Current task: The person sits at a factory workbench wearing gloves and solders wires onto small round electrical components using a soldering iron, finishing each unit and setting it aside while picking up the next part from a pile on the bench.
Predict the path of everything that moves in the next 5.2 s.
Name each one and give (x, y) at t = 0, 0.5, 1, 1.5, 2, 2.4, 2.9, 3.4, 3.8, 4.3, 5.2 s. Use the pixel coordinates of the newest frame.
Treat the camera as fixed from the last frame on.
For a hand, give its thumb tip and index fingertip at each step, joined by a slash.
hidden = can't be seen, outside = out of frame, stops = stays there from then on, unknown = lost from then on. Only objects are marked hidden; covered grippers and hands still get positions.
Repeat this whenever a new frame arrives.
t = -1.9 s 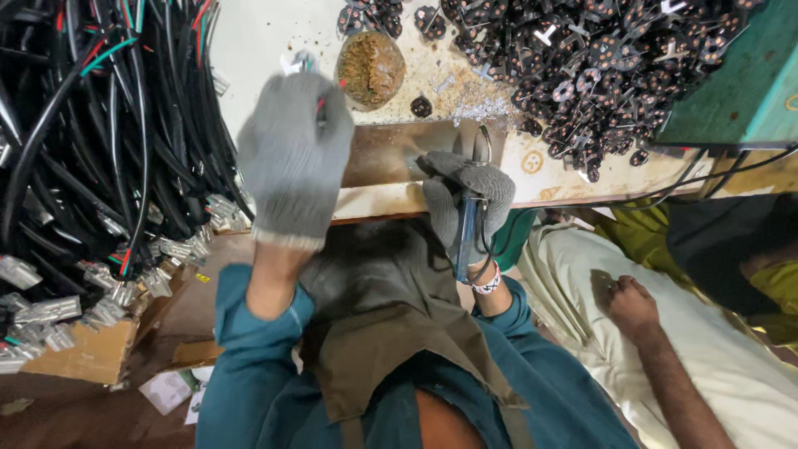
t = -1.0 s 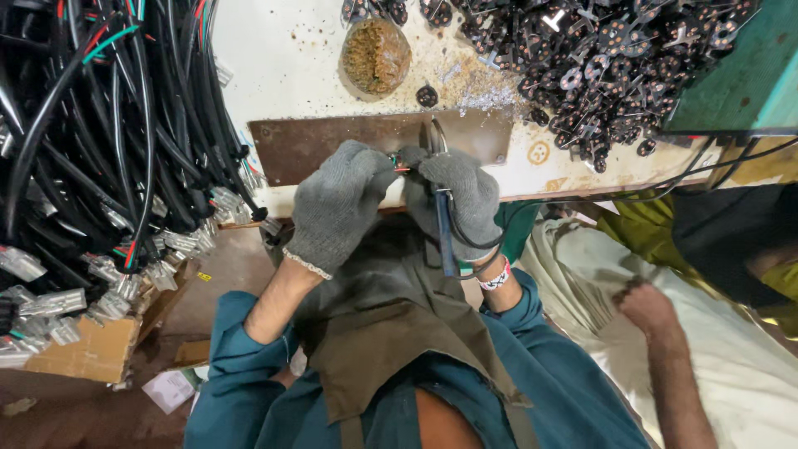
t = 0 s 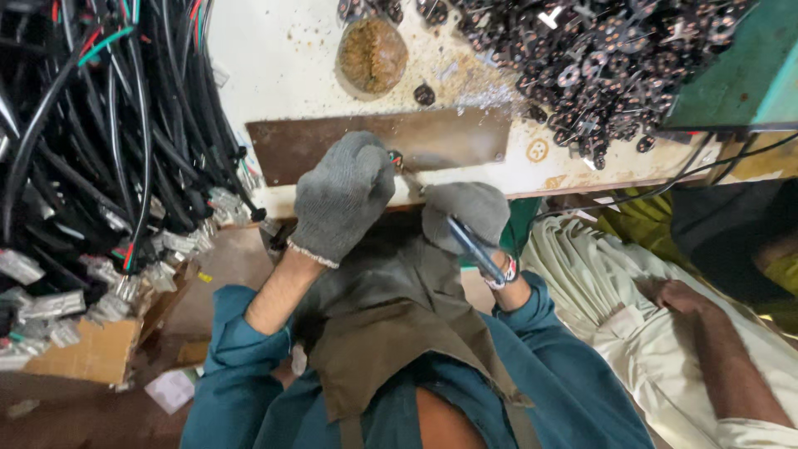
blue-handled soldering iron: (454, 227) (444, 226) (446, 221) (447, 213) (444, 216) (525, 222) (467, 142) (449, 176) (427, 202) (501, 237) (479, 189)
black cable with colored wire ends: (377, 168) (375, 165) (376, 171) (376, 166) (376, 168) (376, 171) (374, 172) (368, 175) (353, 176) (359, 180) (372, 203)
small round black contact disc: (395, 160) (395, 160) (395, 160) (395, 160) (395, 160) (396, 157) (395, 158) (386, 163) (373, 161) (377, 164) (408, 184)
small round black contact disc: (424, 95) (424, 95) (424, 95) (424, 95) (424, 95) (424, 95) (424, 118) (423, 140) (417, 142) (426, 140) (426, 140)
left hand: (385, 164)/(380, 164) (387, 166)/(379, 161) (386, 165)/(381, 165) (385, 162)/(383, 158) (385, 164)/(382, 162) (388, 160)/(385, 163) (387, 159)/(381, 164) (374, 171)/(372, 169) (360, 168)/(360, 168) (366, 174)/(365, 175) (371, 212)/(369, 191)
right hand: (423, 203)/(433, 191) (417, 213)/(420, 199) (421, 209)/(426, 197) (421, 199)/(424, 189) (417, 199)/(421, 193) (481, 193)/(485, 196) (428, 117)/(457, 114) (420, 158)/(444, 136) (422, 182)/(412, 160) (455, 198)/(465, 192) (441, 163)/(476, 152)

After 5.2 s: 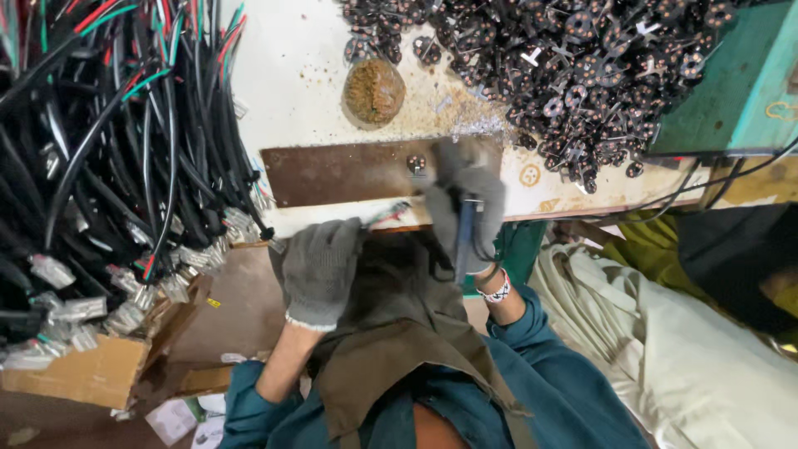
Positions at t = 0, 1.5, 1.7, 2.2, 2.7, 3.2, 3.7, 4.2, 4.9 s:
blue-handled soldering iron: (468, 212) (466, 257) (520, 244) (457, 235) (460, 262) (458, 247) (469, 241) (481, 220) (464, 204)
black cable with colored wire ends: hidden (377, 197) (410, 248) (360, 227) (375, 238) (366, 248) (372, 239) (384, 210) (344, 174)
left hand: (365, 233)/(363, 213) (410, 232)/(404, 201) (388, 262)/(396, 245) (367, 232)/(366, 218) (380, 239)/(375, 225) (383, 246)/(381, 237) (394, 239)/(395, 232) (410, 202)/(404, 202) (377, 154)/(361, 157)
right hand: (431, 188)/(463, 177) (423, 268)/(419, 246) (450, 246)/(459, 214) (426, 218)/(437, 202) (398, 241)/(418, 228) (405, 256)/(441, 217) (415, 235)/(444, 212) (434, 197)/(470, 183) (433, 188)/(454, 172)

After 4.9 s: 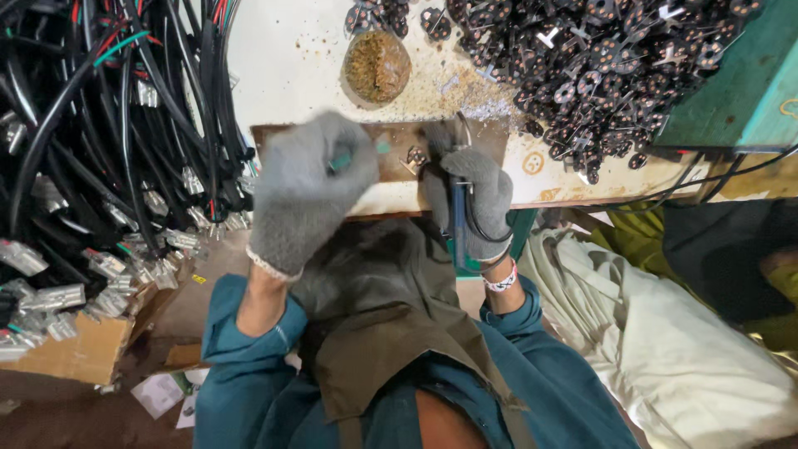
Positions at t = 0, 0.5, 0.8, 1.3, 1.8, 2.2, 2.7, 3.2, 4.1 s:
blue-handled soldering iron: (459, 193) (450, 218) (446, 232) (444, 230) (432, 234) (431, 234) (432, 230) (429, 233) (487, 232)
small round black contact disc: (415, 156) (388, 168) stops
black cable with colored wire ends: (339, 160) (361, 185) (364, 183) (366, 182) (370, 181) stops
left hand: (374, 140)/(357, 142) (376, 172)/(366, 184) (376, 174)/(365, 186) (376, 178)/(367, 182) (383, 174)/(368, 180) (383, 178)/(370, 185) (380, 172)/(370, 182) (382, 174)/(371, 182) (383, 180)/(377, 182)
right hand: (428, 175)/(451, 160) (422, 198)/(434, 185) (427, 217)/(430, 207) (419, 217)/(426, 203) (419, 223)/(411, 208) (415, 221)/(413, 209) (416, 210)/(413, 206) (412, 218)/(410, 207) (456, 209)/(454, 201)

